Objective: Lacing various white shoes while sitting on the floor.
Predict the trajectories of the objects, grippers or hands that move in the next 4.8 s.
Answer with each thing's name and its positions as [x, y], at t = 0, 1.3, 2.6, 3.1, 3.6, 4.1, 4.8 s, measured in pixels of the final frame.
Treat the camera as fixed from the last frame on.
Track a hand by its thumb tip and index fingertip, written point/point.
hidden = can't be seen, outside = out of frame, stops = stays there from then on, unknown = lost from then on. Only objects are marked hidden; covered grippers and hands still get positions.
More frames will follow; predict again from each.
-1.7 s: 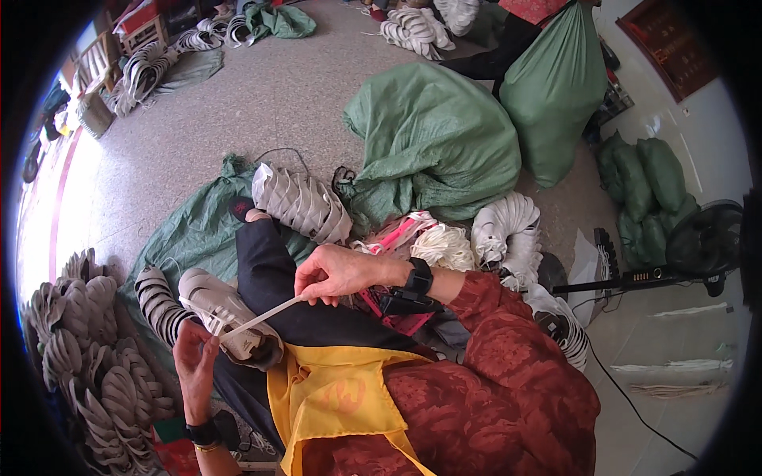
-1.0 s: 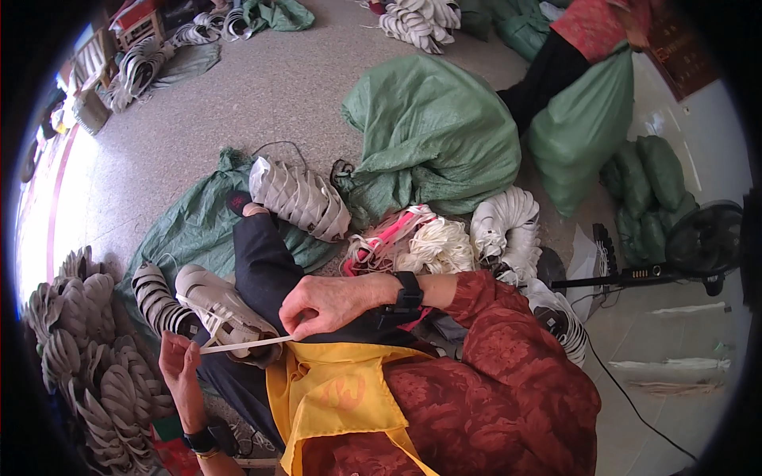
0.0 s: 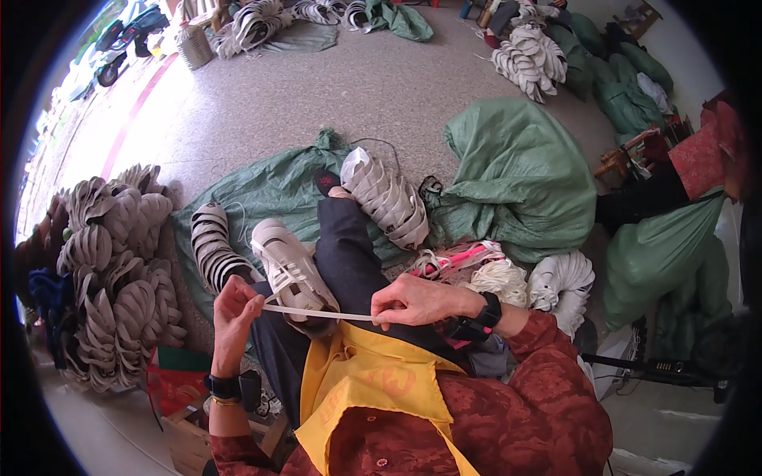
flat white shoelace: [312, 313] [318, 304] [284, 282] [286, 279] [288, 276] [293, 272] [292, 270]
left hand: [262, 294]/[252, 299] [225, 292]/[220, 297] [288, 305]/[283, 304] [289, 301]/[283, 300] [292, 293]/[287, 292] [293, 287]/[291, 287] [297, 287]/[290, 289]
right hand: [380, 322]/[382, 322] [403, 301]/[400, 304] [326, 311]/[316, 303] [326, 314]/[316, 313] [321, 311]/[313, 311] [322, 307]/[316, 306] [316, 273]/[311, 271]

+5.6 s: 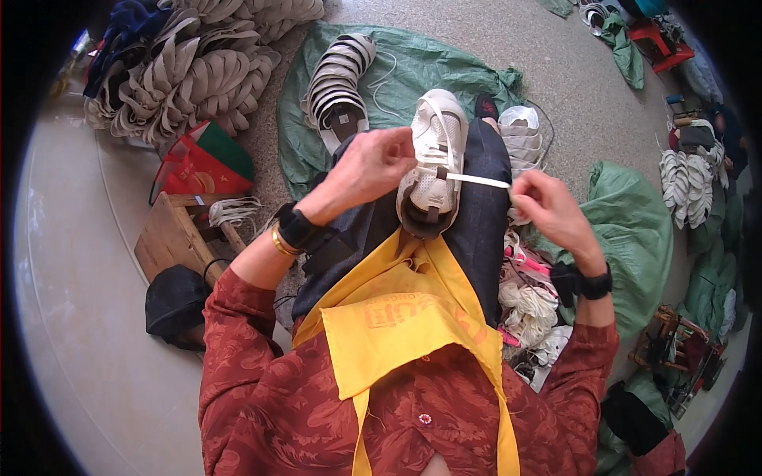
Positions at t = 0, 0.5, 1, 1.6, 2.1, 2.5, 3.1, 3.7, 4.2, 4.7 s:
left hand: [414, 157]/[405, 156] [417, 132]/[410, 135] [429, 135]/[430, 129] [412, 142]/[419, 134] [419, 169]/[426, 153] [427, 155]/[443, 142] [410, 176]/[427, 164] [434, 175]/[428, 172] [418, 155]/[413, 157] [443, 176]/[434, 169]
right hand: [515, 199]/[518, 200] [575, 185]/[561, 180] [576, 194]/[565, 181] [611, 211]/[607, 201] [623, 223]/[621, 214] [619, 238]/[614, 231] [502, 203]/[500, 185] [444, 176]/[434, 174] [552, 187]/[545, 219] [495, 178]/[493, 178]

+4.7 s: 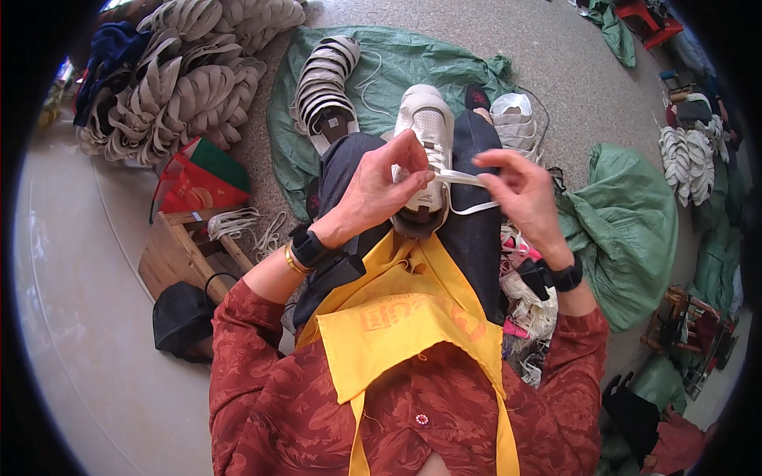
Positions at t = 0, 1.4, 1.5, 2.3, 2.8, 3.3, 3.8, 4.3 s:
flat white shoelace: [443, 174] [434, 165] [435, 165] [431, 160] [435, 167] [411, 167] [412, 167] [425, 162]
left hand: [431, 174]/[421, 168] [415, 179]/[417, 165] [416, 178]/[417, 164] [418, 172]/[414, 164] [412, 168]/[407, 164] [237, 173]/[230, 175] [325, 182]/[315, 163] [404, 212]/[420, 202]
right hand: [486, 171]/[484, 171] [452, 178]/[453, 178] [448, 177]/[449, 177] [440, 177]/[438, 177] [452, 178]/[459, 172] [467, 183]/[470, 170] [449, 201]/[459, 188] [448, 202]/[459, 190]

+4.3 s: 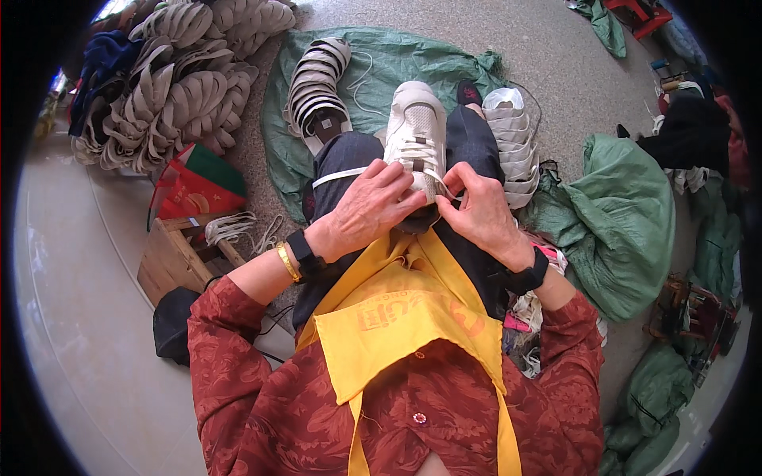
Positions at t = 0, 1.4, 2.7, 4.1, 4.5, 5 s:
left hand: [399, 208]/[414, 197] [365, 183]/[359, 181] [196, 169]/[192, 168] [371, 181]/[362, 182] [371, 174]/[365, 174] [381, 165]/[371, 166]
right hand: [442, 197]/[453, 184] [487, 182]/[488, 179] [589, 216]/[586, 211] [452, 171]/[452, 171] stops

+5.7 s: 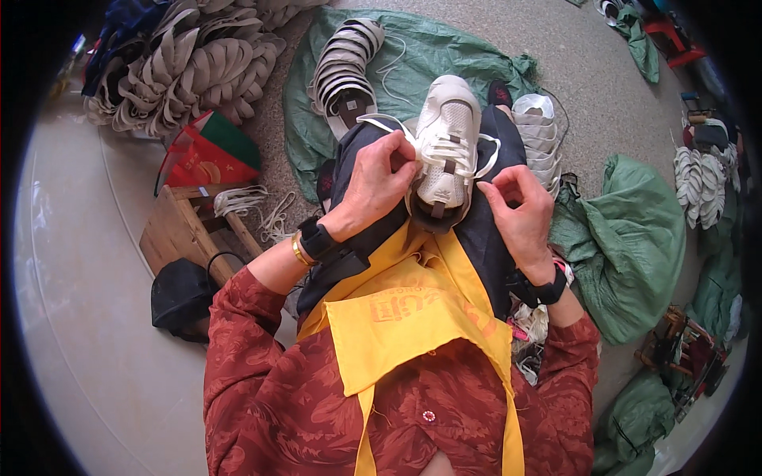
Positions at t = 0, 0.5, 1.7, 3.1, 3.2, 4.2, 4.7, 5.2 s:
flat white shoelace: [445, 150] [446, 149] [449, 142] [483, 159] [486, 157] [490, 154] [484, 158] [455, 166]
left hand: [416, 162]/[409, 160] [418, 160]/[405, 158] [422, 156]/[413, 145] [419, 158]/[413, 150] [417, 156]/[412, 150] [449, 180]/[455, 152] [457, 161]/[464, 147] [399, 140]/[397, 163]
right hand: [484, 186]/[496, 179] [473, 188]/[477, 175] [450, 179]/[455, 173] [564, 188]/[564, 191] [561, 173]/[560, 178] [541, 166]/[531, 167] [528, 176]/[524, 174] [547, 204]/[547, 212]

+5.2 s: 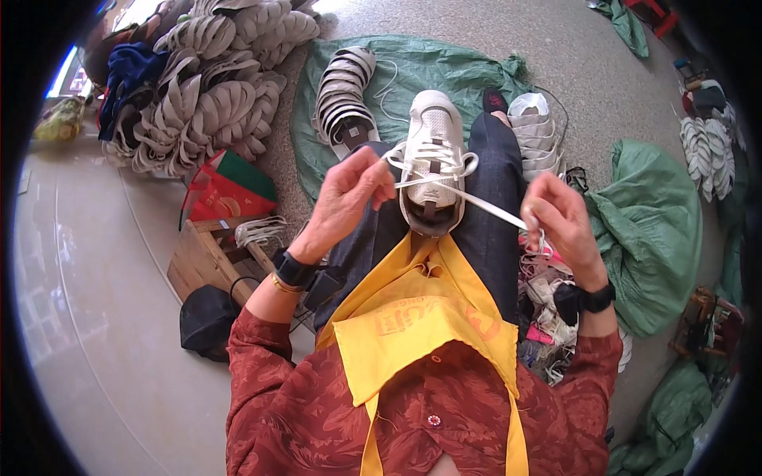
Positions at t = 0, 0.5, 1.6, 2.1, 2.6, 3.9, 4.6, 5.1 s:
flat white shoelace: [435, 175] [434, 176] [435, 179] [434, 177] [434, 176] [430, 174] [432, 174] [436, 158]
left hand: [382, 160]/[384, 181] [379, 164]/[366, 152] [402, 150]/[397, 153] [395, 202]/[382, 186] [375, 186]/[370, 184] [292, 185]/[284, 182] [330, 111]/[321, 114] [396, 187]/[390, 188]
right hand: [535, 198]/[537, 206] [514, 204]/[519, 190] [479, 160]/[479, 161] [477, 214]/[482, 203] [490, 202]/[495, 195] [569, 215]/[561, 207] [551, 178]/[542, 185] [485, 183]/[481, 179]

